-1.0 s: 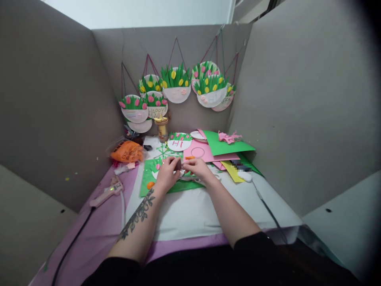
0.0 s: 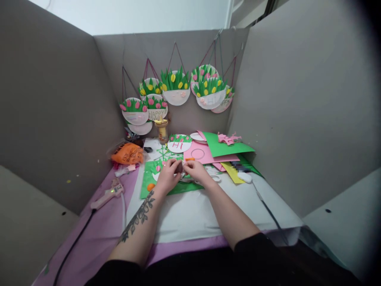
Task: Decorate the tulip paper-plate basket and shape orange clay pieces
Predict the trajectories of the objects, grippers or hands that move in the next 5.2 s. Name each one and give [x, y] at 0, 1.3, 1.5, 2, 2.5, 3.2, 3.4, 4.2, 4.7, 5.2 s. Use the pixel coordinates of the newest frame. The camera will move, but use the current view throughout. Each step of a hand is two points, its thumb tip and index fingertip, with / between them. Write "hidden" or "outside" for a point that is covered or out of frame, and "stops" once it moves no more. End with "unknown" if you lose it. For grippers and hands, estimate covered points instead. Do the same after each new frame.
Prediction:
left hand: [179, 173]/[182, 161] [179, 168]/[179, 164] [184, 178]/[182, 165] [177, 171]/[177, 166] [176, 172]/[177, 166] [174, 172]/[177, 169] stops
right hand: [184, 168]/[185, 171] [184, 165]/[186, 170] [184, 166]/[186, 171] [183, 164]/[184, 168] [185, 165]/[181, 164] [184, 169]/[179, 163] [184, 167]/[181, 164] [179, 168]/[183, 171] [182, 166]/[181, 168] [179, 168]/[180, 172]

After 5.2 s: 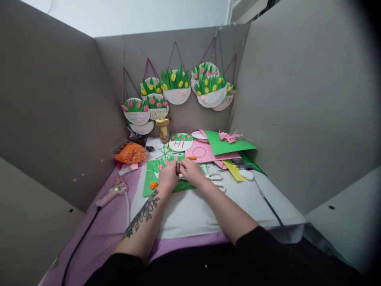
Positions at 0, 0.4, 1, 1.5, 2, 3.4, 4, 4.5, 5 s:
left hand: [174, 170]/[177, 169] [174, 171]/[176, 169] [182, 172]/[181, 170] [173, 169]/[175, 166] [173, 169]/[175, 167] [183, 172]/[181, 166] [185, 172]/[182, 168] [184, 169]/[184, 159] [174, 163]/[178, 156]
right hand: [181, 166]/[181, 171] [183, 164]/[186, 169] [182, 166]/[181, 168] [183, 163]/[186, 167] [183, 163]/[184, 167] [186, 165]/[183, 161] [188, 163]/[185, 165] stops

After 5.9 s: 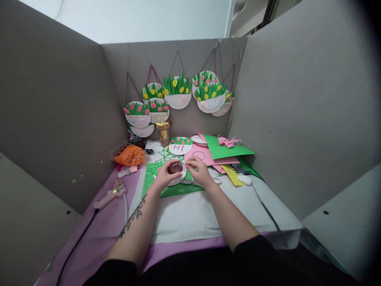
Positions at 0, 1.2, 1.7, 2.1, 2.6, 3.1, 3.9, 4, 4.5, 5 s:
left hand: [181, 173]/[179, 161] [178, 167]/[178, 162] [181, 170]/[183, 167] [178, 168]/[183, 165] [178, 170]/[177, 166] [179, 169]/[178, 167] [178, 169]/[177, 166] [178, 170]/[178, 165] [178, 172]/[181, 165] [183, 178]/[184, 168]
right hand: [186, 165]/[183, 164] [185, 167]/[184, 169] [184, 169]/[183, 171] [187, 168]/[183, 170] [183, 169]/[180, 166] [182, 172]/[180, 167] [177, 175]/[175, 164] [178, 175]/[176, 165] [179, 178]/[174, 166] [181, 172]/[179, 169]

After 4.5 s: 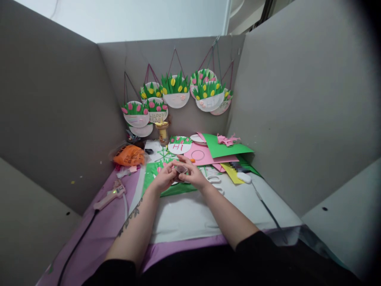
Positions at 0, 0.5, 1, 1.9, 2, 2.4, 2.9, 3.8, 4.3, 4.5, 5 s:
small brown yarn skein: [180, 169] [182, 167] [184, 168] [186, 169] [183, 170] [185, 165] [186, 168] [176, 164] stops
left hand: [177, 171]/[180, 165] [182, 177]/[184, 167] [180, 175]/[185, 173] [181, 173]/[185, 175] [180, 173]/[184, 176] [175, 167]/[186, 168] [179, 168]/[188, 174] [179, 166]/[179, 161] [181, 169]/[179, 160] [182, 169]/[180, 162] [178, 166]/[177, 159]
right hand: [178, 178]/[173, 165] [181, 171]/[178, 168] [181, 172]/[180, 170] [181, 175]/[178, 169] [184, 179]/[174, 169] [183, 170]/[175, 163] [186, 175]/[179, 170] [185, 164]/[184, 160] [184, 165]/[186, 164] stops

